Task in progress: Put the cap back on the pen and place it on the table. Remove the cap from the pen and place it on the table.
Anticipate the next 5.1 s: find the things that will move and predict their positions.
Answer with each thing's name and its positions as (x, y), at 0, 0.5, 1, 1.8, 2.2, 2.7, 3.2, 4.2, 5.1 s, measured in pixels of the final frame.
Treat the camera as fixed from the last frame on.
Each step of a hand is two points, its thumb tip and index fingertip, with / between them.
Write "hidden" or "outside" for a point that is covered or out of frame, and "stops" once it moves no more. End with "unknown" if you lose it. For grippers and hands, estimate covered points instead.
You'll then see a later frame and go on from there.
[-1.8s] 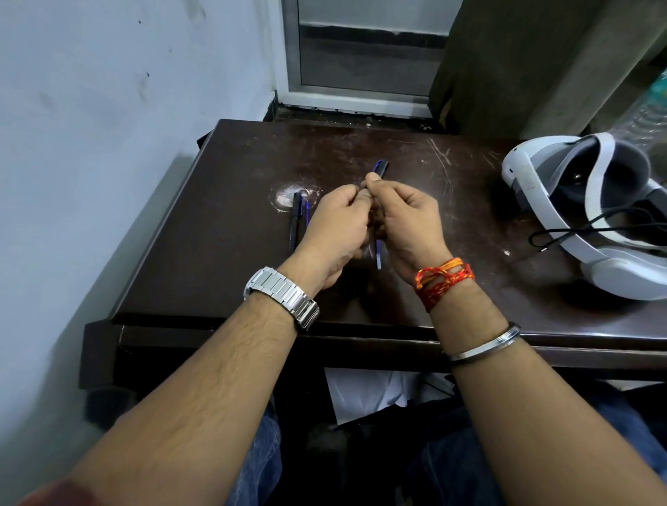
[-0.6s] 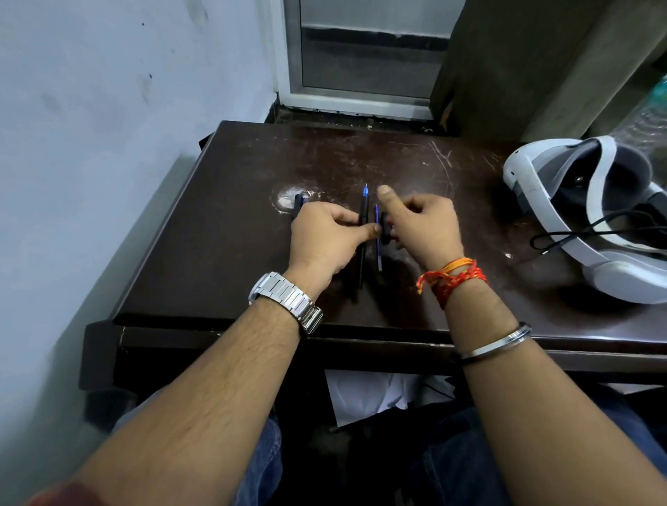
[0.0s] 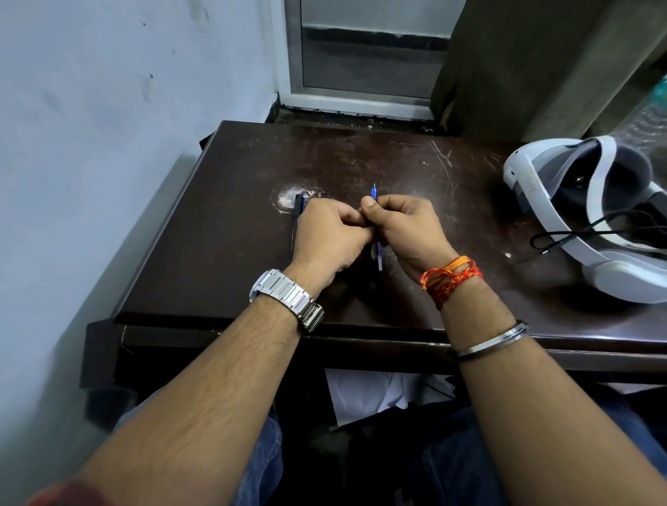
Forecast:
black pen barrel: (368, 248) (366, 250) (364, 252) (365, 251) (364, 251) (364, 254) (352, 260) (354, 263) (362, 270)
blue-tipped pen grip section: (373, 196) (372, 196) (371, 195) (372, 196) (372, 196) (372, 199) (405, 205) hidden (395, 255)
blue ink refill: hidden hidden hidden hidden hidden hidden (362, 207) (361, 211) (388, 209)
left hand: (374, 231)/(373, 233) (374, 226)/(371, 230) (376, 223)/(370, 228) (376, 226)/(373, 228) (378, 226)/(374, 227) (376, 227)/(369, 230) (369, 233)/(357, 232) (372, 235)/(356, 232) (383, 254)/(371, 248)
right hand: (362, 200)/(360, 219) (364, 200)/(370, 191) (365, 191)/(375, 188) (364, 194)/(378, 191) (371, 197)/(375, 189) (364, 192)/(371, 204) (399, 198)/(400, 209) (383, 243)/(402, 249) (389, 194)/(387, 214)

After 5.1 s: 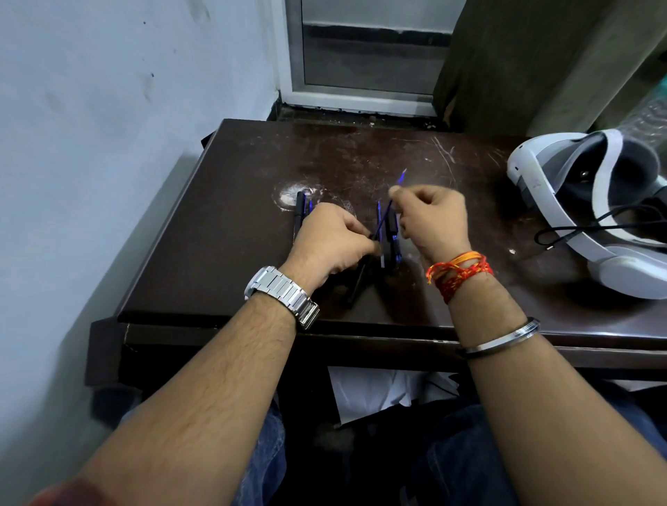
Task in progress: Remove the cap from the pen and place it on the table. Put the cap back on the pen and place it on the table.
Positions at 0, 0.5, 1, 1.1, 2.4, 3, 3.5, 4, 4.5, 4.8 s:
black pen barrel: (364, 267) (349, 273) (350, 270) (347, 269) (334, 213) (341, 207) (359, 218) (359, 213) (351, 198) (350, 201)
blue ink refill: (390, 204) (388, 230) (385, 235) (386, 235) (390, 241) stops
blue ink refill: (311, 207) (311, 207) (311, 207) (311, 207) (345, 193) (376, 174) (386, 161) (371, 173) (353, 155) (355, 169)
left hand: (386, 251)/(373, 246) (367, 247)/(352, 252) (368, 244)/(352, 249) (364, 238)/(353, 247) (340, 212)/(332, 224) (355, 207)/(350, 234) (373, 220)/(380, 233) (377, 217)/(385, 230) (365, 196)/(376, 200) (364, 197)/(374, 202)
right hand: (391, 190)/(389, 211) (384, 201)/(385, 213) (381, 198)/(387, 210) (385, 192)/(389, 207) (356, 197)/(361, 218) (369, 191)/(367, 197) (384, 163)/(382, 165) (365, 186)/(365, 195) (390, 181)/(389, 200) (396, 202)/(398, 217)

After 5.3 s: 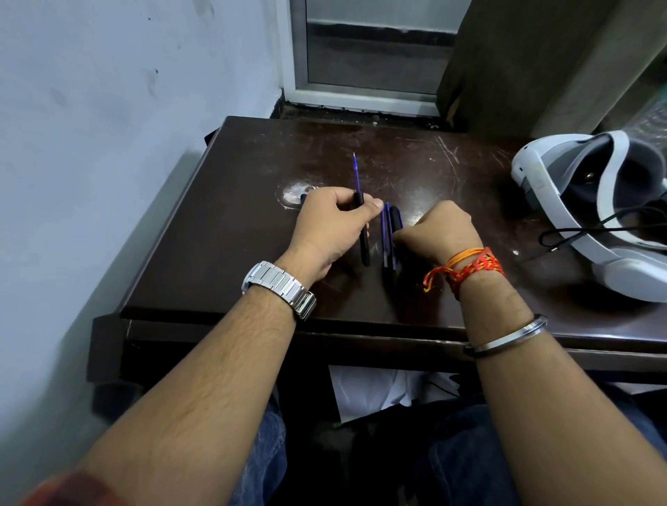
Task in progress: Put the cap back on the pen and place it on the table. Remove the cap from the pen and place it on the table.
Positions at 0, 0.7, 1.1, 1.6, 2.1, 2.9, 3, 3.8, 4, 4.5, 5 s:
black pen barrel: (363, 230) (377, 254) (373, 253) (372, 251) (373, 250) (368, 244) (367, 244) stops
blue-tipped pen grip section: (397, 246) (408, 158) (391, 168) (393, 168) (397, 167) (377, 180) stops
blue ink refill: (356, 175) (385, 200) (383, 201) (385, 200) (385, 198) hidden hidden hidden hidden hidden hidden
left hand: (378, 202)/(377, 205) (402, 240)/(390, 228) (398, 240)/(383, 227) (396, 237)/(384, 227) (398, 237)/(388, 225) (388, 227)/(381, 217) (389, 226)/(379, 219) (387, 223)/(375, 212) stops
right hand: (394, 230)/(414, 235) (410, 158)/(406, 159) (394, 165)/(392, 166) (397, 165)/(392, 166) (400, 166)/(393, 169) (382, 176)/(375, 181) (380, 178)/(374, 185) (366, 189)/(389, 177) (365, 187)/(381, 177) (364, 197)/(375, 181) (365, 200)/(372, 183)

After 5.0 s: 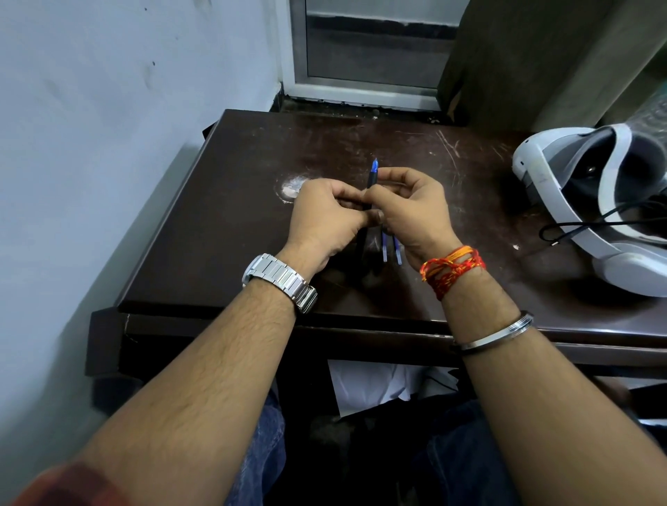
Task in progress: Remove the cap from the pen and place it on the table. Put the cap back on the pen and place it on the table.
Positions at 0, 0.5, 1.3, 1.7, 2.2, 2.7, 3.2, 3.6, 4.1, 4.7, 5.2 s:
dark pen cap with blue clip: (399, 213) (399, 213) (399, 213) (399, 213) (399, 213) (399, 213) (399, 213) (398, 210) (415, 174) (398, 160) (376, 181)
blue-tipped pen grip section: (373, 174) (374, 175) (375, 175) (373, 175) (373, 175) (371, 176) (368, 176) (368, 183) (371, 188) (381, 190) hidden
left hand: (384, 219)/(371, 206) (386, 219)/(370, 206) (386, 219)/(368, 206) (385, 220)/(371, 207) (383, 220)/(371, 207) (384, 221)/(369, 207) (381, 216)/(360, 202) (380, 222)/(360, 209) (384, 228)/(363, 214) (394, 232)/(372, 218) (382, 217)/(370, 210)
right hand: (364, 193)/(371, 176) (358, 191)/(371, 177) (361, 188)/(365, 193) (358, 187)/(372, 196) (359, 188)/(367, 197) (360, 195)/(362, 198) (400, 185)/(406, 206) (401, 211)/(411, 219) (416, 180)/(414, 193) (383, 173)/(401, 140) (376, 173)/(376, 163)

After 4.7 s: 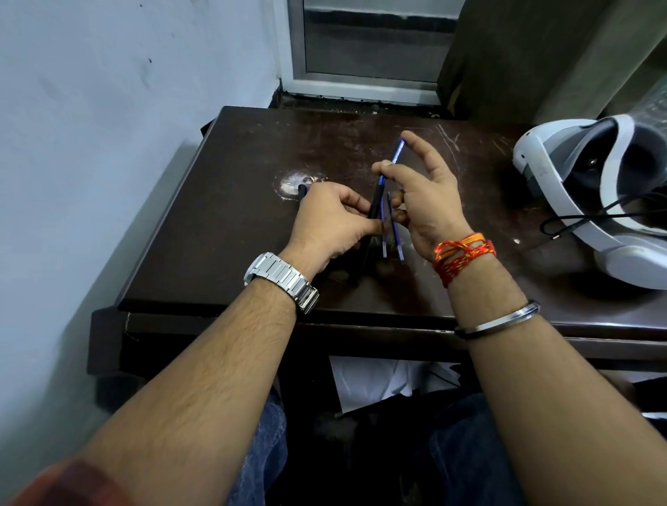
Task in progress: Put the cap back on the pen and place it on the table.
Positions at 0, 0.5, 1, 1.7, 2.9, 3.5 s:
black pen barrel: (369, 232) (364, 225) (351, 224) (316, 216) (318, 228) (318, 228)
dark pen cap with blue clip: (397, 154) (375, 176) (358, 172) (317, 194) stops
blue ink refill: (396, 230) (396, 230) (396, 230) (396, 230) (383, 214) (383, 212)
left hand: (394, 228)/(371, 214) (381, 212)/(369, 206) (368, 202)/(357, 200) (335, 215)/(309, 211) (338, 217)/(311, 210) (342, 209)/(311, 215)
right hand: (382, 169)/(400, 134) (374, 168)/(374, 159) (363, 170)/(370, 153) (362, 183)/(376, 181) (384, 211)/(390, 216) (382, 207)/(391, 219)

